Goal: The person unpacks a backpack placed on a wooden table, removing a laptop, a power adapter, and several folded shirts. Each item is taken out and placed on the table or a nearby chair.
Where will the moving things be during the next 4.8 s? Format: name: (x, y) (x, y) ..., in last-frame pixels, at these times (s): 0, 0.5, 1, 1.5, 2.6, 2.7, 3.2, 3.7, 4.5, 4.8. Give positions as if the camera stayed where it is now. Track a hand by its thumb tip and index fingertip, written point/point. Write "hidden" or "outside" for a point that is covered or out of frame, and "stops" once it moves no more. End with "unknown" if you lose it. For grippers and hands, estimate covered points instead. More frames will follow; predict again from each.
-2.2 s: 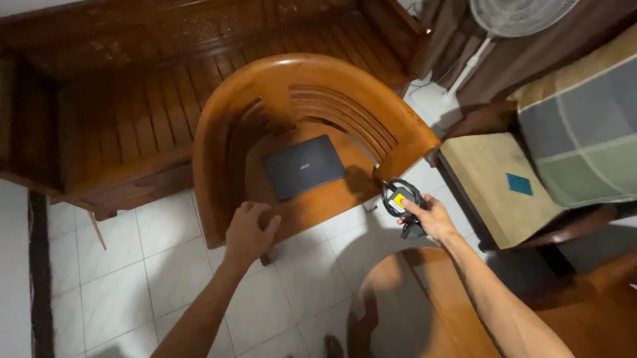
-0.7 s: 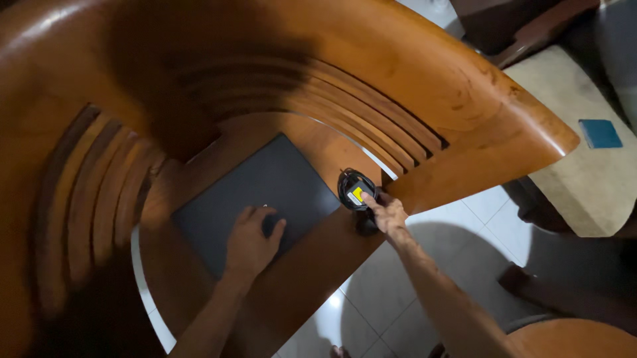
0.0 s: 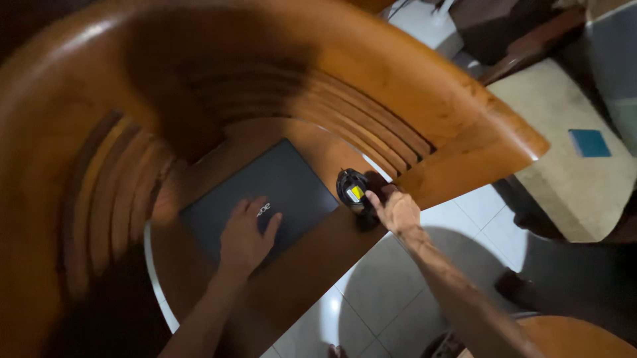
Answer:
left hand: (276, 218)/(262, 201) (279, 243)/(251, 196) outside unknown
right hand: (369, 194)/(385, 195) (460, 232)/(485, 190) outside unknown

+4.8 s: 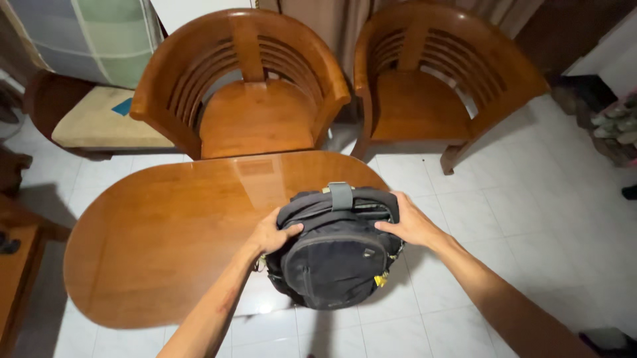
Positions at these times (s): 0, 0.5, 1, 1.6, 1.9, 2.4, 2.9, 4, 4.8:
black backpack: (333, 249) (325, 245) (307, 232) (312, 226) (309, 227) (310, 241) (303, 243) (318, 208) (291, 203)
yellow Hanoi T-shirt: hidden hidden (322, 237) (306, 235) (302, 234) (303, 214) (358, 217) (367, 177) (290, 170)
left hand: (301, 228)/(291, 210) (291, 227)/(278, 201) (280, 230)/(269, 199) (280, 259)/(277, 201) (282, 250)/(269, 203) (263, 274)/(248, 228) (263, 247)/(227, 211) (284, 177)/(283, 184) (281, 159)/(290, 160)
right hand: (378, 226)/(392, 191) (340, 241)/(341, 207) (344, 288)/(332, 264) (324, 257)/(306, 220) (322, 247)/(307, 218) (327, 219)/(302, 192) (379, 219)/(364, 197) (361, 166)/(359, 165) (320, 197)/(313, 164)

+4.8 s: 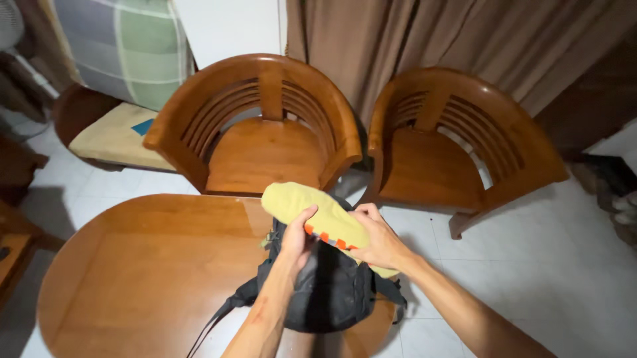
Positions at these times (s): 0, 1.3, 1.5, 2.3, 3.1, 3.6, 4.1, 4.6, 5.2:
yellow Hanoi T-shirt: (323, 221) (110, 314) (99, 311) (83, 273) (51, 274) (91, 263) (134, 284) (113, 222) (155, 266)
left hand: (315, 208)/(322, 209) (117, 275)/(115, 283) (82, 291)/(82, 293) (41, 287)/(43, 265) (16, 277)/(29, 256) (53, 264)/(49, 262) (96, 290)/(99, 276) (63, 242)/(77, 235) (91, 304)/(101, 304)
right hand: (351, 252)/(347, 217) (131, 302)/(141, 251) (129, 278)/(131, 261) (108, 251)/(102, 247) (104, 240)/(102, 238) (97, 255)/(111, 244) (164, 271)/(167, 263) (173, 235)/(150, 228) (197, 296)/(198, 291)

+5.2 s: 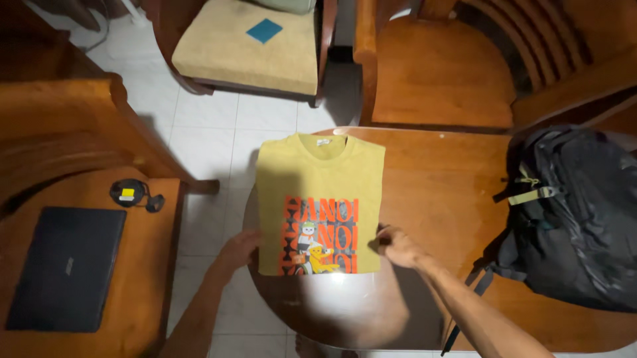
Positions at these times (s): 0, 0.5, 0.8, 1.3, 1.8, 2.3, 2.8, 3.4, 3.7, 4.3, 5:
black backpack: (577, 217) (577, 217) (577, 217) (577, 217) (577, 217) (577, 217) (577, 217) (577, 217) outside outside outside
left hand: (260, 239)/(259, 236) (265, 235)/(267, 243) (265, 257)/(260, 253) (285, 250)/(274, 232) (332, 231)/(320, 201) (473, 226)/(464, 192) (552, 190)/(527, 176) (535, 153)/(504, 164) (553, 155)/(531, 168) (598, 163)/(561, 170) (628, 178)/(585, 162)
right hand: (376, 249)/(371, 242) (353, 243)/(356, 238) (369, 252)/(371, 252) (395, 257)/(402, 228) (510, 256)/(531, 221) (621, 287)/outside outside outside outside outside outside

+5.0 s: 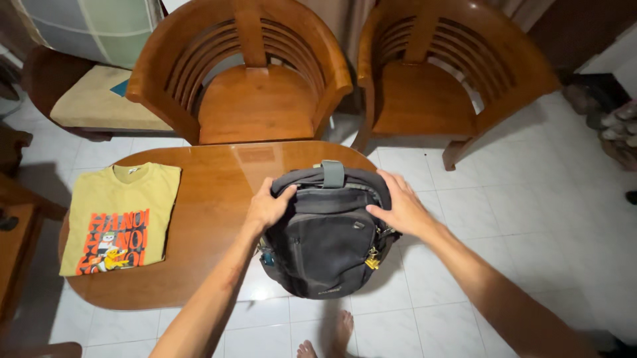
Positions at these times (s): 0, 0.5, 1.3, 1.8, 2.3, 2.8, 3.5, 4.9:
black backpack: (326, 234) (327, 230) (332, 207) (330, 215) (323, 239) (332, 220) (346, 216) (355, 199)
dark gray graphic T-shirt: hidden hidden (330, 203) (328, 202) (377, 193) (369, 158) (367, 144) (306, 200)
left hand: (293, 189)/(279, 182) (300, 207)/(290, 191) (302, 234)/(288, 174) (296, 261)/(288, 237) (287, 239)/(271, 208) (296, 187)/(282, 177) (297, 176)/(297, 168) (279, 199)/(272, 160)
right hand: (369, 209)/(379, 170) (349, 231)/(344, 206) (350, 216)/(338, 184) (363, 209)/(357, 184) (408, 213)/(393, 193) (396, 181)/(388, 174) (382, 157)/(380, 156) (321, 179)/(307, 179)

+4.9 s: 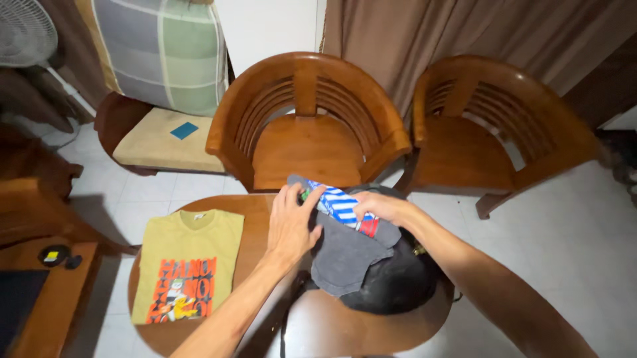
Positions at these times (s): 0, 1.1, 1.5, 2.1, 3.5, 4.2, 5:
dark gray graphic T-shirt: (343, 234) (313, 242) (290, 228) (179, 261) (192, 247) (196, 250) (190, 241)
left hand: (319, 228)/(320, 191) (287, 220)/(288, 208) (263, 220)/(260, 212) (169, 261)/(172, 256) (159, 283)/(171, 289) (182, 293)/(184, 289) (195, 291)/(188, 266)
right hand: (359, 217)/(345, 215) (330, 209)/(331, 212) (308, 225)/(307, 214) (217, 241)/(211, 237) (235, 272)/(241, 270) (234, 284)/(241, 280) (237, 281)/(249, 254)

